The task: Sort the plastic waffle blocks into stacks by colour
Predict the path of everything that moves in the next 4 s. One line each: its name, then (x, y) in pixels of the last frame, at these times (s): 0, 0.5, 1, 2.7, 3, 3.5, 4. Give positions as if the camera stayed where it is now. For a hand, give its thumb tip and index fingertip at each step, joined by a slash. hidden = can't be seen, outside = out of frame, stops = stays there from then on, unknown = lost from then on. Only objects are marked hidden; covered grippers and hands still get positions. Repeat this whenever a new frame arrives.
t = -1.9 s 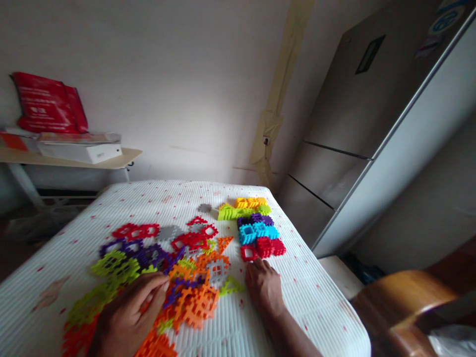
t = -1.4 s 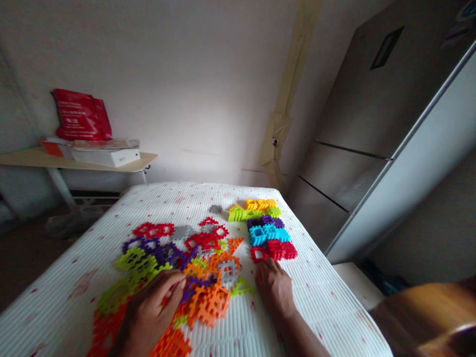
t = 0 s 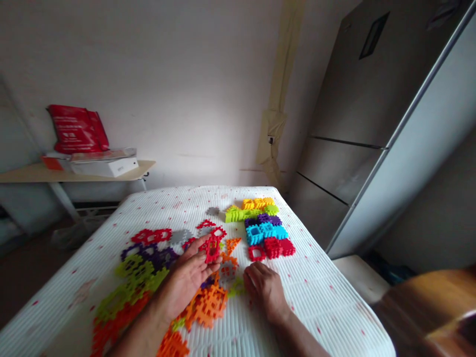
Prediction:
red square waffle block: (212, 249) (206, 259) (218, 270) (256, 253) stops
left hand: (205, 254)/(207, 236) (195, 261)/(205, 241) (210, 266)/(217, 246) (211, 265)/(214, 247) stops
right hand: (249, 272)/(248, 284) (247, 272)/(245, 281) (233, 289)/(233, 265) (259, 273)/(257, 274) (260, 271)/(256, 268) (253, 270)/(252, 275) (254, 267)/(249, 266)

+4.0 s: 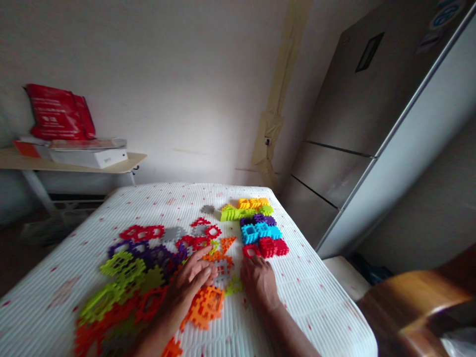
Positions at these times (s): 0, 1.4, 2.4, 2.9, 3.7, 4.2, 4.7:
red square waffle block: (213, 231) (214, 227) (228, 269) (251, 251) stops
left hand: (209, 263)/(208, 246) (223, 231)/(220, 224) (227, 263)/(222, 263) (224, 260)/(221, 252) stops
right hand: (249, 266)/(244, 265) (239, 276)/(238, 283) (229, 282)/(233, 264) (252, 259)/(251, 253) (242, 271)/(240, 280) (243, 270)/(240, 277) (242, 269)/(239, 276)

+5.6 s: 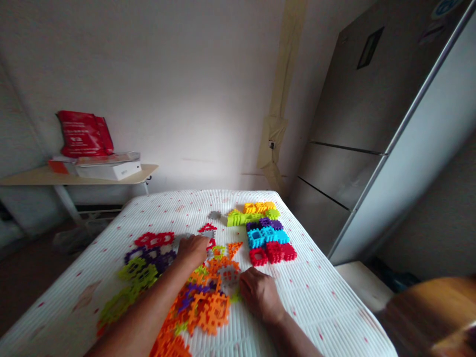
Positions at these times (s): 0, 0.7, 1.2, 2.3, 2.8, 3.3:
red square waffle block: (209, 244) (230, 268) (232, 274) (256, 256) stops
left hand: (212, 248)/(208, 245) (217, 274)/(226, 276) (219, 277)/(232, 271) (218, 275)/(228, 267) (195, 243)/(206, 242) (205, 241)/(203, 234)
right hand: (245, 280)/(244, 290) (234, 293)/(237, 267) (238, 288)/(236, 268) (260, 263)/(258, 259) (242, 277)/(240, 285) (237, 282)/(240, 293)

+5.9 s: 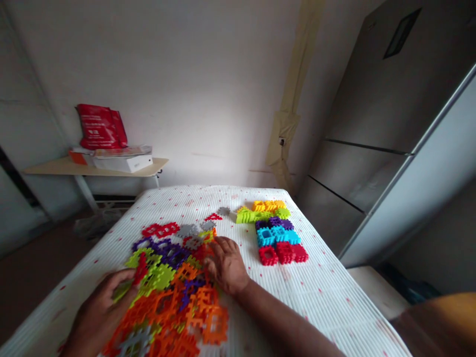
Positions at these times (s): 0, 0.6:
red waffle block: (141, 270) (234, 254)
left hand: (131, 279)/(136, 275) (228, 261)/(236, 256)
right hand: (205, 262)/(208, 245) (259, 285)/(255, 289)

